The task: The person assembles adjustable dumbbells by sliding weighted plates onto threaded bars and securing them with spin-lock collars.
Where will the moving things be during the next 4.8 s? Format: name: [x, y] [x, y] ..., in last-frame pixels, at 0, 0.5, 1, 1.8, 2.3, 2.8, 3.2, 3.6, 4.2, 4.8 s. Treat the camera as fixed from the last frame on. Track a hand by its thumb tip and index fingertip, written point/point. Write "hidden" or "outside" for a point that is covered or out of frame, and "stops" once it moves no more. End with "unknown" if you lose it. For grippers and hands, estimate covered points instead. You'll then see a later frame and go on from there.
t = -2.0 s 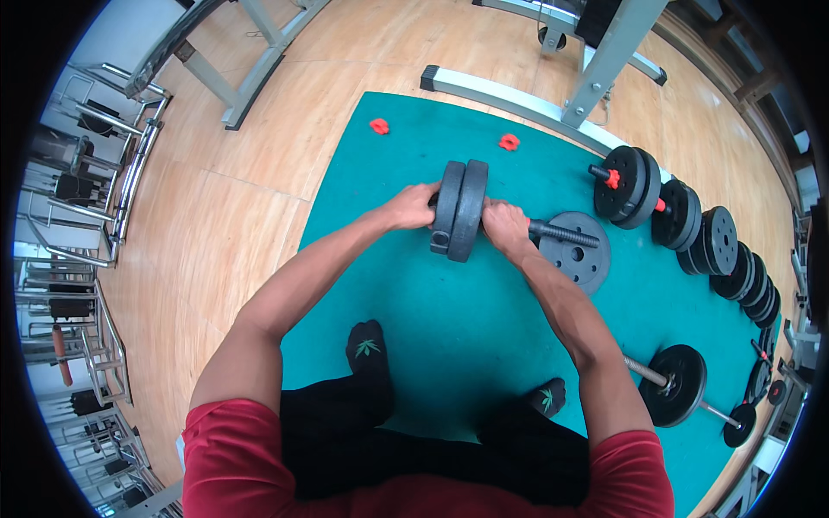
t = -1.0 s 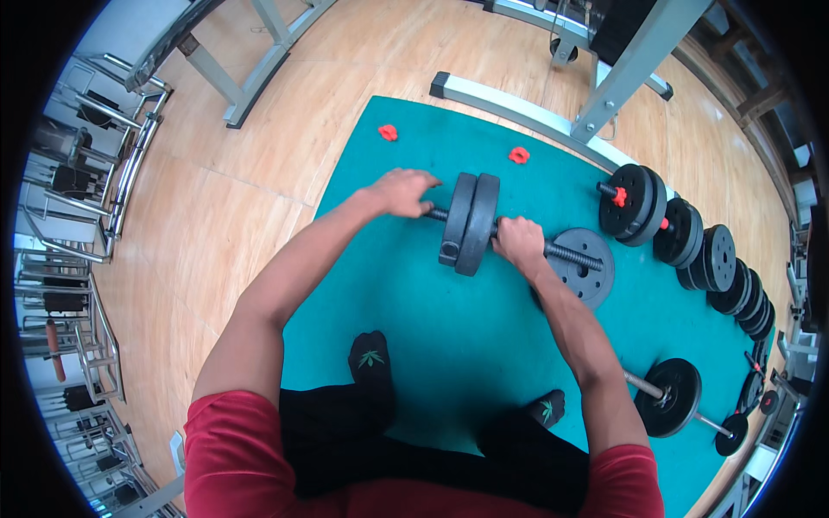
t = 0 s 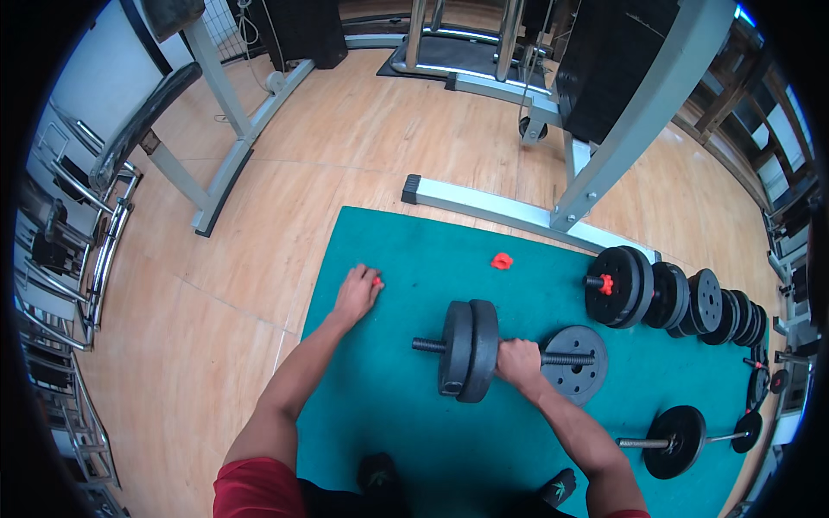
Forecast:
dumbbell bar with two black plates: [495, 354] [489, 348] [484, 340] stops
red spin-lock collar: [377, 281] [401, 337] [409, 344] [414, 342] [414, 345] [424, 349] [427, 349] [432, 350] stops
left hand: [377, 286]/[375, 278] [403, 322]/[403, 326] [410, 343]/[407, 334] [423, 323]/[415, 335] [412, 321]/[412, 320] [399, 307]/[411, 332] [404, 307]/[418, 328] [392, 303]/[407, 335] [417, 306]/[423, 317] [432, 321]/[427, 318]

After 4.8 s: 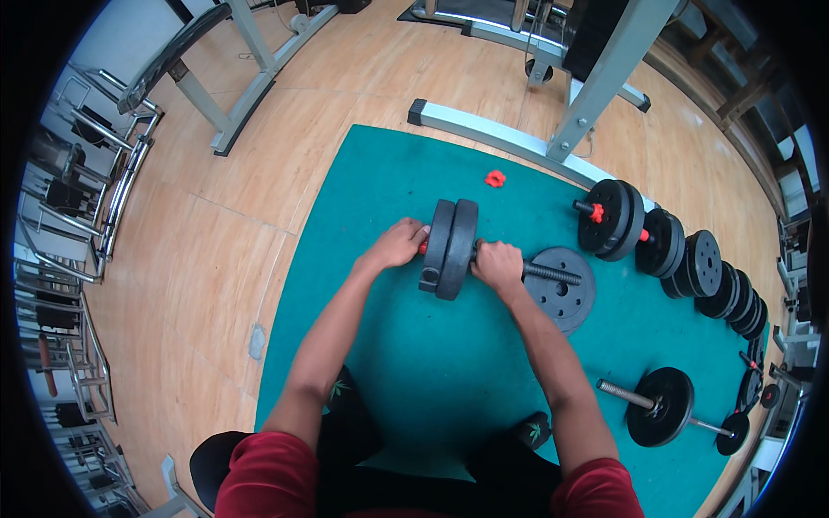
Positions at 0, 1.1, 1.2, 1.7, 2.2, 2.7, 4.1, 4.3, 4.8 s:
left hand: [425, 224]/[423, 226] [422, 251]/[424, 237] [421, 251]/[423, 239] [420, 243]/[428, 228] [423, 253]/[421, 253] [416, 256]/[423, 240] [410, 245]/[419, 233] [411, 245]/[419, 233] [471, 227]/[475, 205]

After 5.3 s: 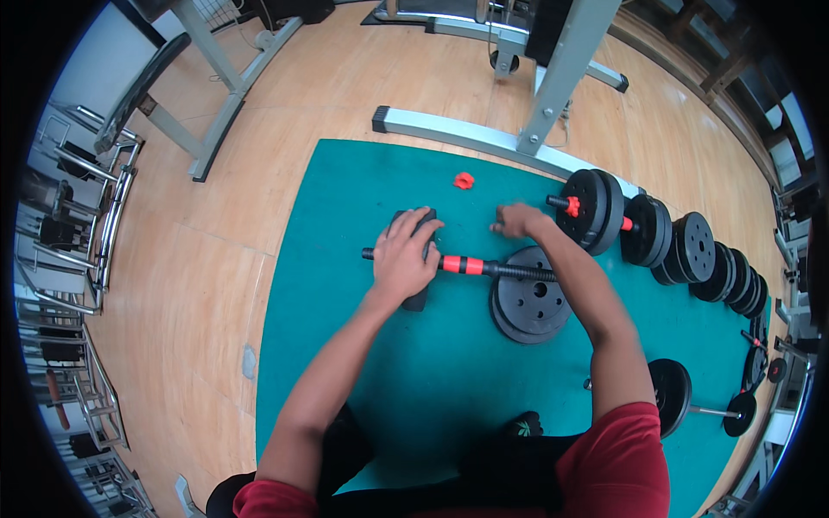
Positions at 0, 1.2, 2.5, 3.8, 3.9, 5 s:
dumbbell bar with two black plates: [443, 263] [432, 266] [382, 273] [392, 271] stops
large black weight plate: [508, 325] [508, 325] [508, 325] [549, 245] [543, 254] [456, 263]
small black weight plate: [536, 290] [537, 302] [620, 317] stops
left hand: [430, 247]/[438, 226] [445, 271]/[444, 265] [400, 279]/[396, 275] [406, 279]/[404, 270] [408, 278]/[405, 269] [413, 276]/[410, 262]
right hand: [493, 229]/[503, 217] [542, 314]/[557, 274] [571, 326]/[589, 298] [548, 248]/[561, 213] [550, 239]/[572, 212] [450, 257]/[472, 222]

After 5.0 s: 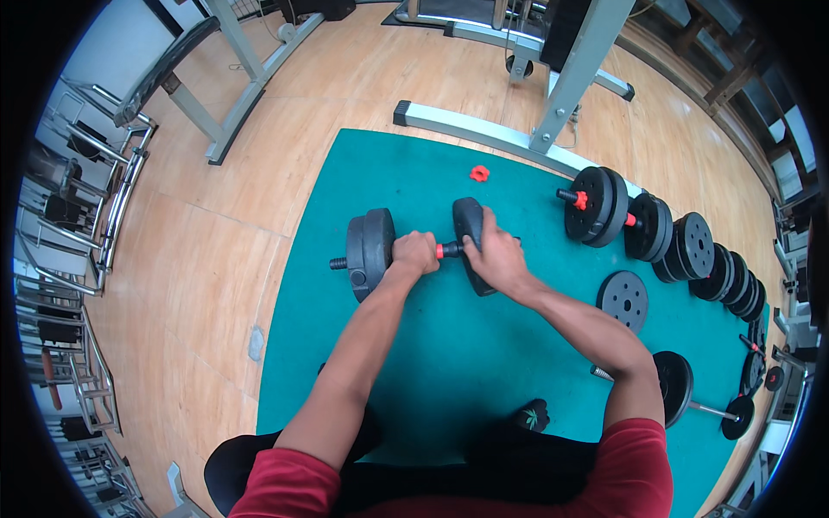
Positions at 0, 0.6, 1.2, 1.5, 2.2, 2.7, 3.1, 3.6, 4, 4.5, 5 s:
large black weight plate: [474, 245] [466, 253] [477, 253] [470, 254] [460, 259] [466, 253] [473, 251] [476, 247] [473, 245] [465, 249] [458, 251]
small black weight plate: [623, 303] [623, 303] [623, 303] [623, 303] [623, 303] [621, 304] [607, 302] [535, 252] [509, 242] [491, 248] [488, 247]
right hand: [468, 239]/[489, 208] [533, 264]/[541, 254] [539, 292]/[557, 258] [462, 285]/[484, 242] [486, 301]/[493, 253] [596, 308]/[628, 284] [588, 312]/[615, 276] [537, 249]/[542, 230] [510, 232]/[520, 208] [507, 243]/[502, 233] [498, 233]/[477, 245]

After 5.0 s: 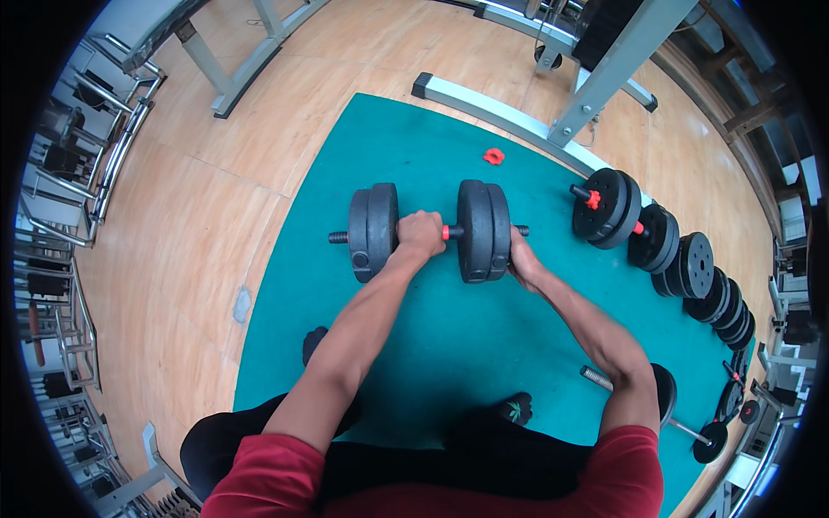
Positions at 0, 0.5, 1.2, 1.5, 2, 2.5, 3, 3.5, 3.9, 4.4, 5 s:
red spin-lock collar: [494, 157] [494, 157] [504, 168] [531, 214] [529, 229] [525, 229] [527, 229] [526, 228] [521, 227] [514, 226] [510, 228]
right hand: [507, 219]/[483, 228] [515, 215]/[507, 213] [507, 173]/[498, 159] [532, 203]/[522, 201] [531, 233]/[526, 215] [528, 214]/[524, 233] [535, 232]/[530, 221] [532, 227]/[525, 218] [540, 210]/[526, 218] [535, 232]/[520, 223] [537, 245]/[524, 220]

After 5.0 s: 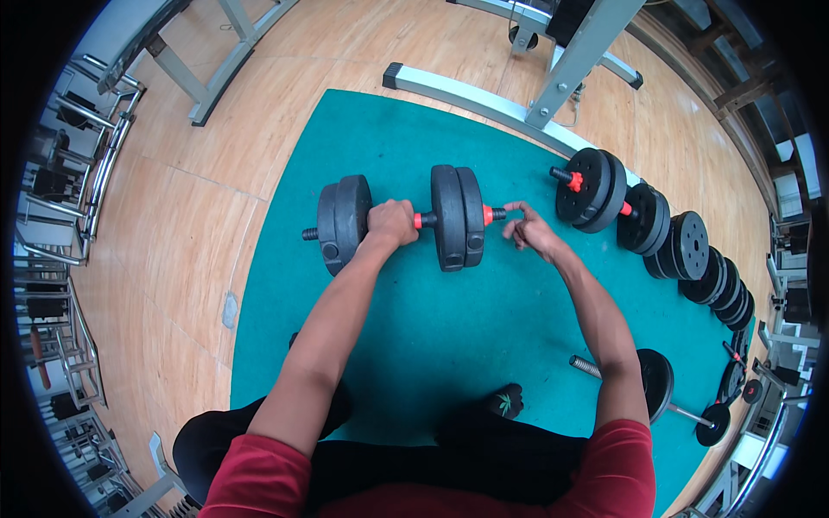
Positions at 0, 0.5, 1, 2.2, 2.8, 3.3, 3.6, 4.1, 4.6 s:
right hand: [517, 232]/[502, 206] [510, 230]/[501, 199] [503, 229]/[495, 198] [481, 229]/[481, 220] [480, 216]/[480, 205] [474, 231]/[470, 220] [478, 232]/[477, 227] [483, 221]/[476, 205] [478, 204]/[479, 199]

